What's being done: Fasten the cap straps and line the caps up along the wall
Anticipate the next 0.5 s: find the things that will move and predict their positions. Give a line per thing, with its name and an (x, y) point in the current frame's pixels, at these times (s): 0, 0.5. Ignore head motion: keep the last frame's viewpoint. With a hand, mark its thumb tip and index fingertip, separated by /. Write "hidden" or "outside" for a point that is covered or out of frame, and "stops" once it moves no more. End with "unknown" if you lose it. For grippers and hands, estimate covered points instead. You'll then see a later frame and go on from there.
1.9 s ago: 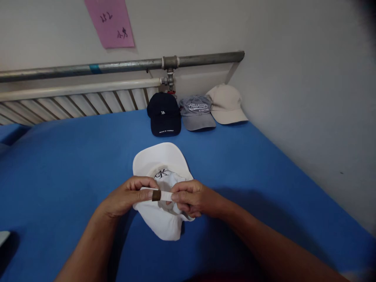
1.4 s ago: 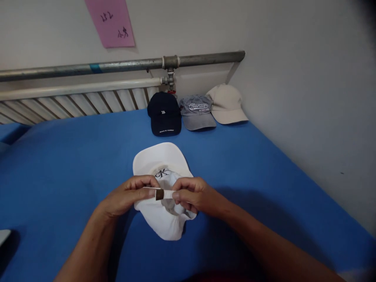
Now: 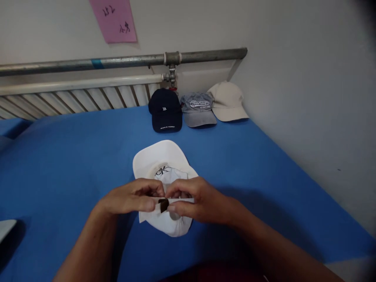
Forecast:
left hand: (155, 204)/(162, 204) (163, 212)/(160, 208)
right hand: (171, 209)/(164, 202) (166, 203)/(166, 204)

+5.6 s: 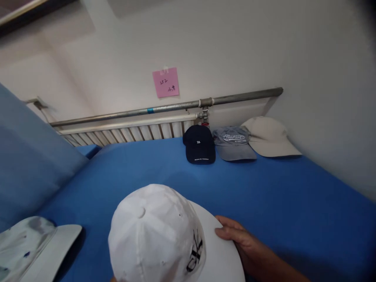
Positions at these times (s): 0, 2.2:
white cap with black CK logo: (170, 237) (187, 209)
right hand: (215, 230)/(210, 227) (225, 211)/(215, 204)

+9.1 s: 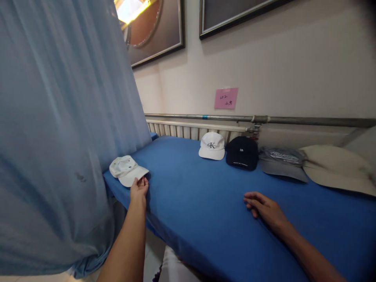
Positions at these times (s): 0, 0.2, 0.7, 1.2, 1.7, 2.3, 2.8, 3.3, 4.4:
off-white cap with brass buckle: (128, 171) (150, 163) (207, 190) (204, 195) (201, 191) (199, 213) (195, 218) (191, 221) (190, 219)
left hand: (136, 174)/(139, 173) (155, 181)/(152, 180) (178, 194)/(177, 188) (170, 178)/(170, 175) (221, 207)/(219, 206) (198, 229)/(201, 223) (191, 228)/(195, 227) (188, 226)/(190, 223) (190, 226)/(189, 218)
right hand: (246, 198)/(244, 196) (248, 199)/(246, 197) (251, 210)/(244, 196) (248, 206)/(243, 196) (254, 201)/(246, 193) (264, 242)/(246, 232) (237, 240)/(229, 241) (203, 216)/(203, 217) (203, 223)/(201, 223)

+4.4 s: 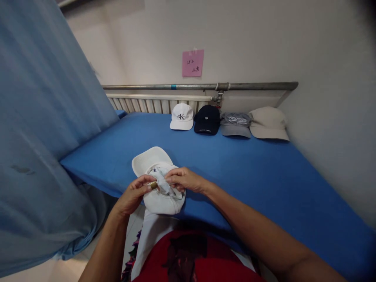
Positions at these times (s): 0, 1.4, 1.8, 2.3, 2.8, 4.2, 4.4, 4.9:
off-white cap with brass buckle: (159, 183) (161, 181) (161, 181) (162, 180) (162, 180) (162, 181) (163, 181) (168, 180)
left hand: (154, 186)/(155, 180) (159, 183)/(156, 180) (160, 182)/(158, 181) (161, 180)/(158, 178) (162, 187)/(159, 178) (160, 183)/(159, 179) (161, 181)/(161, 177) (167, 175)/(166, 172)
right hand: (166, 181)/(165, 182) (167, 181)/(167, 183) (165, 182)/(166, 184) (166, 180)/(166, 182) (166, 180)/(167, 182) (169, 181)/(169, 182) (170, 180)/(170, 181) (174, 176)/(174, 176)

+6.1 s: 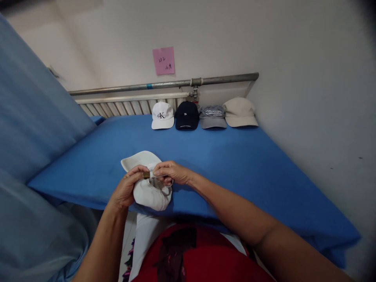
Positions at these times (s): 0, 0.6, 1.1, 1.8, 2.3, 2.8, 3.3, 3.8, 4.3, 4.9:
left hand: (149, 174)/(147, 171) (147, 176)/(140, 175) (146, 177)/(143, 176) (148, 174)/(147, 173) (151, 175)/(147, 173) (150, 179)/(147, 174) (150, 180)/(144, 177) (142, 170)/(145, 171) (150, 176)/(144, 185) (158, 181)/(151, 183)

